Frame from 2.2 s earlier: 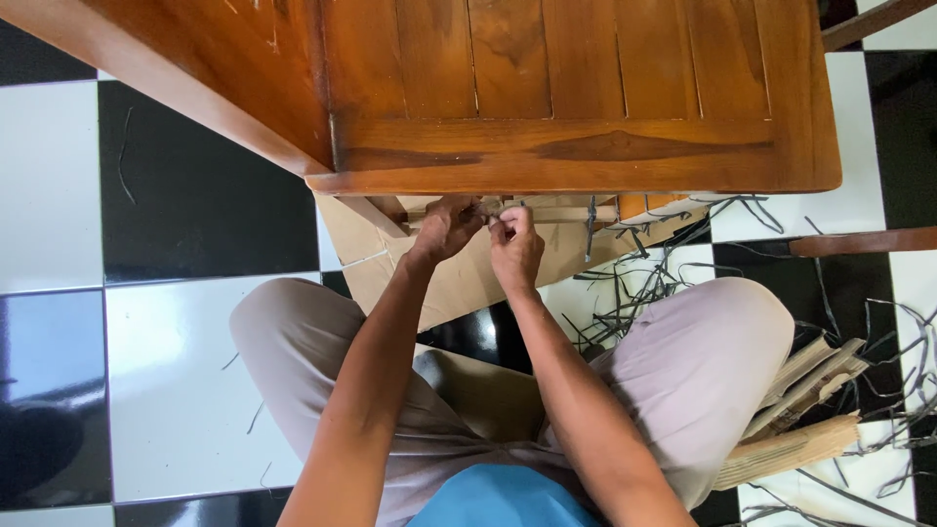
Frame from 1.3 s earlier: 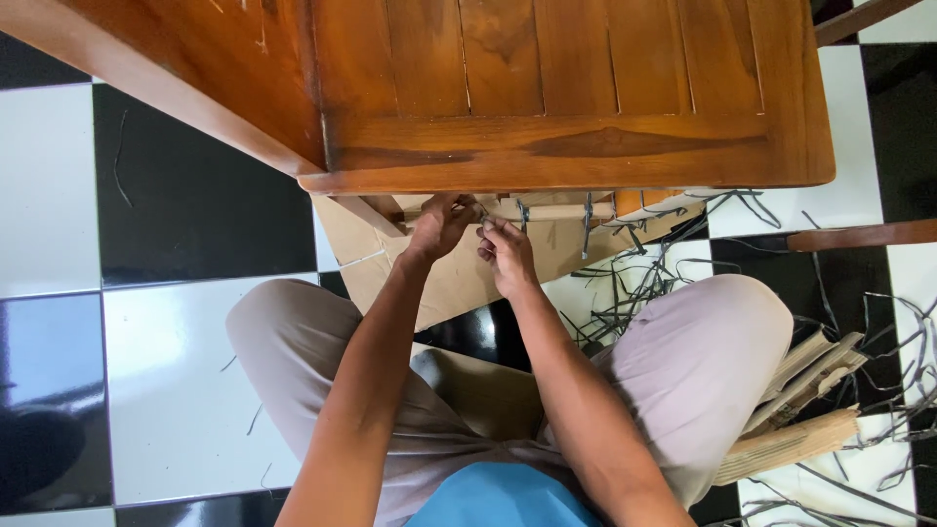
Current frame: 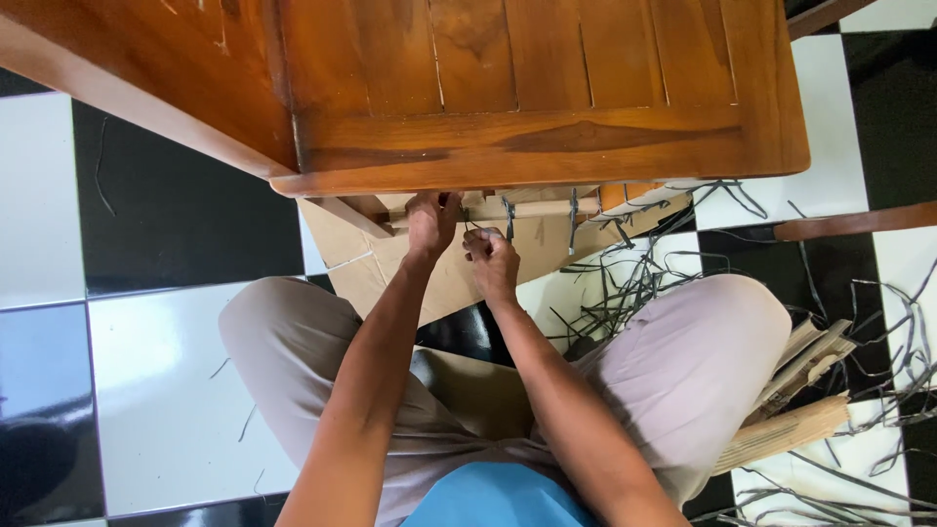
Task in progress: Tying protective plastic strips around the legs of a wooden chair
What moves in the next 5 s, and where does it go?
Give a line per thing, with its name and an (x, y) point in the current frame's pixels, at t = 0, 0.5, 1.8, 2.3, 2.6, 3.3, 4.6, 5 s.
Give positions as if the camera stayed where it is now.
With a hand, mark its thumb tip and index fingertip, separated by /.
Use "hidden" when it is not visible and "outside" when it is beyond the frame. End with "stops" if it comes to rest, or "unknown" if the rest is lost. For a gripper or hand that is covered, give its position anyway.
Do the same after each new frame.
dark plastic strip: hidden hidden hidden (593, 270) (594, 273) (534, 289) (469, 273) (450, 266)
left hand: (459, 194)/(452, 208) (459, 196)/(452, 210) (525, 264)/(526, 239) (523, 318)/(524, 316) (524, 318)/(526, 315) (533, 284)/(532, 288) (446, 264)/(441, 258) (427, 247)/(425, 240)
right hand: (465, 235)/(465, 239) (472, 243)/(471, 244) (568, 294)/(579, 286) (562, 296)/(574, 268) (575, 295)/(589, 280) (527, 302)/(529, 287) (485, 284)/(485, 287) (467, 283)/(464, 284)

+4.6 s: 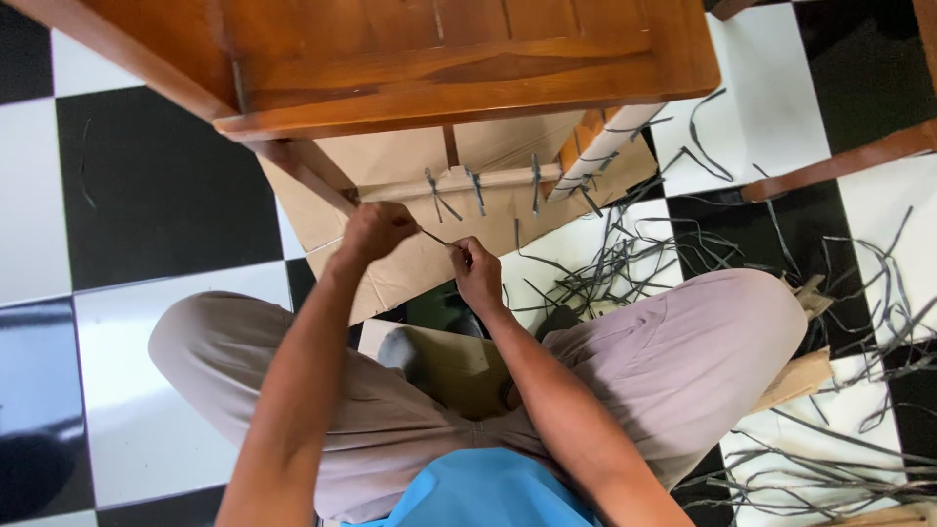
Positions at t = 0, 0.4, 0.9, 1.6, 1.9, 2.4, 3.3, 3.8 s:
dark plastic strip: (436, 239) (417, 233) (404, 251) (405, 248) (403, 249) (387, 222) (383, 175) (382, 167)
left hand: (414, 233)/(410, 228) (395, 217)/(393, 211) (373, 193)/(381, 169) (396, 199)/(390, 187) (393, 189)/(394, 195) (386, 180)/(383, 185) (380, 182)/(383, 177) (401, 201)/(394, 175)
right hand: (452, 248)/(453, 252) (434, 248)/(432, 251) (419, 258)/(419, 256) (398, 207)/(405, 195) (398, 206)/(407, 194) (393, 223)/(389, 223) (392, 165)/(392, 173) (387, 134)/(408, 132)

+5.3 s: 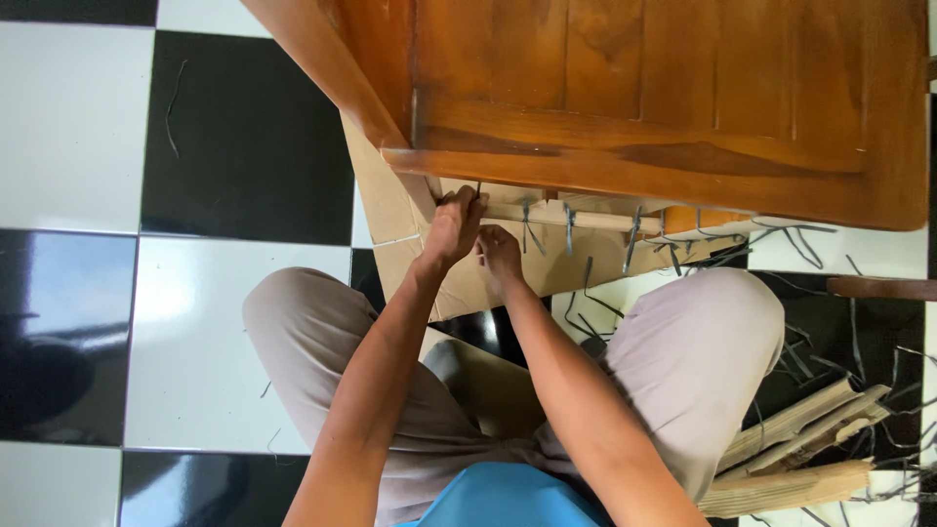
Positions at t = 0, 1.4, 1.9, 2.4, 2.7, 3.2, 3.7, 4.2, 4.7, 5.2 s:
dark plastic strip: (479, 205) (476, 226) stops
left hand: (487, 202)/(479, 206) (475, 247)/(478, 240) (476, 248)/(479, 241) (465, 247)/(465, 245) (474, 233)/(472, 228) (457, 209)/(464, 225) (469, 228)/(468, 233) (474, 224)/(473, 229) (472, 230)/(470, 232) (462, 229)/(466, 235)

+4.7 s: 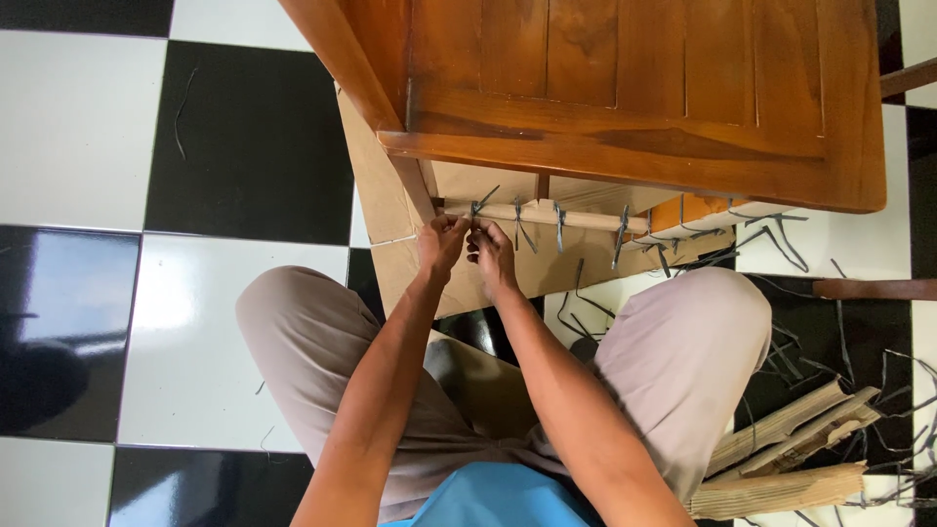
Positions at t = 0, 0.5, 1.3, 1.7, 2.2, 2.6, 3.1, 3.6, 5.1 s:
left hand: (468, 222)/(466, 225) (458, 220)/(462, 227) (468, 215)/(466, 218) (462, 201)/(460, 203) (460, 195)/(454, 200) (461, 188)/(461, 193) (469, 199)/(465, 200) (478, 203)/(478, 200) (468, 207)/(472, 206)
right hand: (473, 231)/(467, 223) (471, 235)/(465, 225) (471, 233)/(466, 224) (470, 231)/(469, 225) (472, 233)/(472, 230) (468, 235)/(467, 233) (478, 218)/(478, 210) (470, 211)/(469, 209) (476, 216)/(475, 217)

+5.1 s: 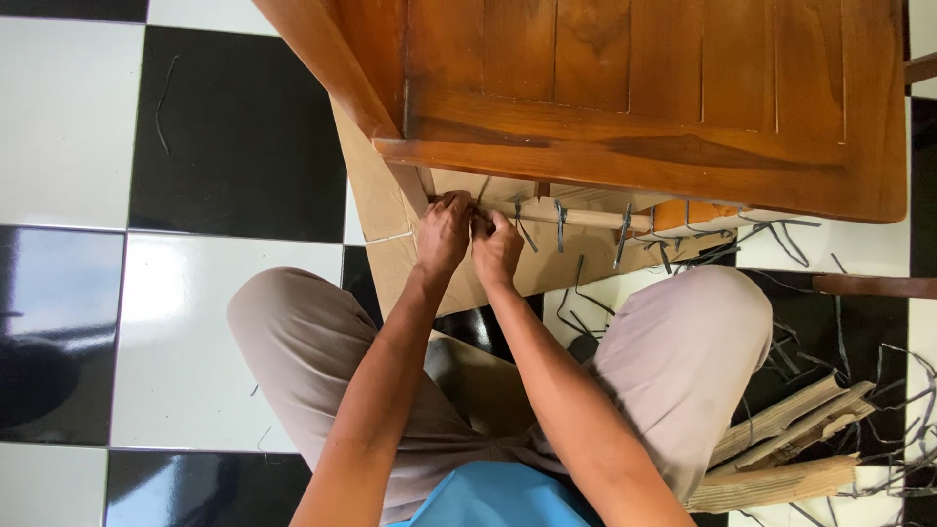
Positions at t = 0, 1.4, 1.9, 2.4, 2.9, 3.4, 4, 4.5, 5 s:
left hand: (469, 208)/(473, 206) (470, 197)/(466, 198) (472, 192)/(463, 205) (470, 196)/(467, 197) (483, 222)/(475, 192) (528, 242)/(519, 227) (573, 297)/(572, 292) (586, 307)/(585, 298) (582, 308)/(581, 300)
right hand: (477, 217)/(477, 218) (473, 227)/(471, 223) (474, 239)/(475, 244) (477, 245)/(477, 250) (493, 278)/(491, 277) (536, 296)/(545, 287) (566, 326)/(572, 314) (616, 328)/(630, 324) (612, 318)/(617, 309)

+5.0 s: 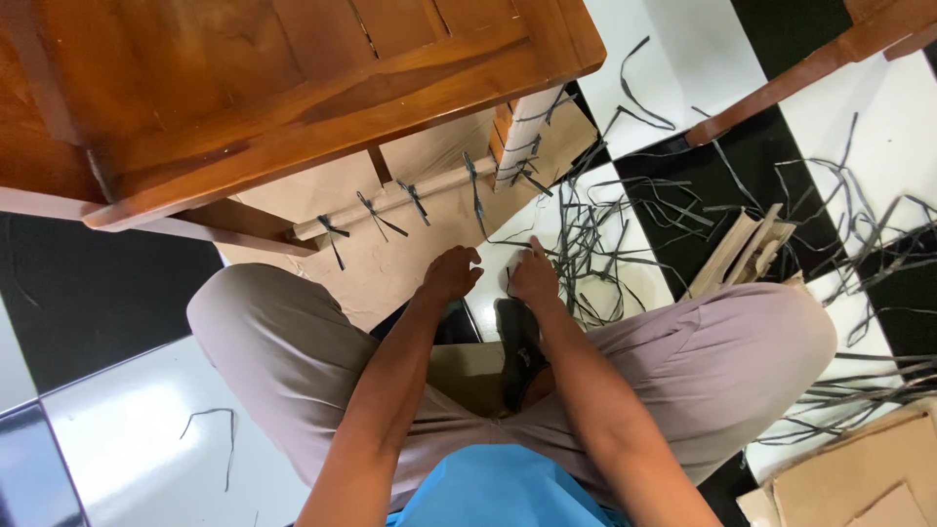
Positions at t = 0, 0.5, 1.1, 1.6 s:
dark plastic strip: (514, 244) (480, 242) (466, 245) (450, 244)
left hand: (478, 270)/(477, 262) (478, 255)/(472, 248) (463, 227)/(464, 231) (447, 228)/(447, 228)
right hand: (518, 266)/(522, 255) (494, 257)/(485, 254) (473, 268)/(469, 271) (452, 263)/(447, 267)

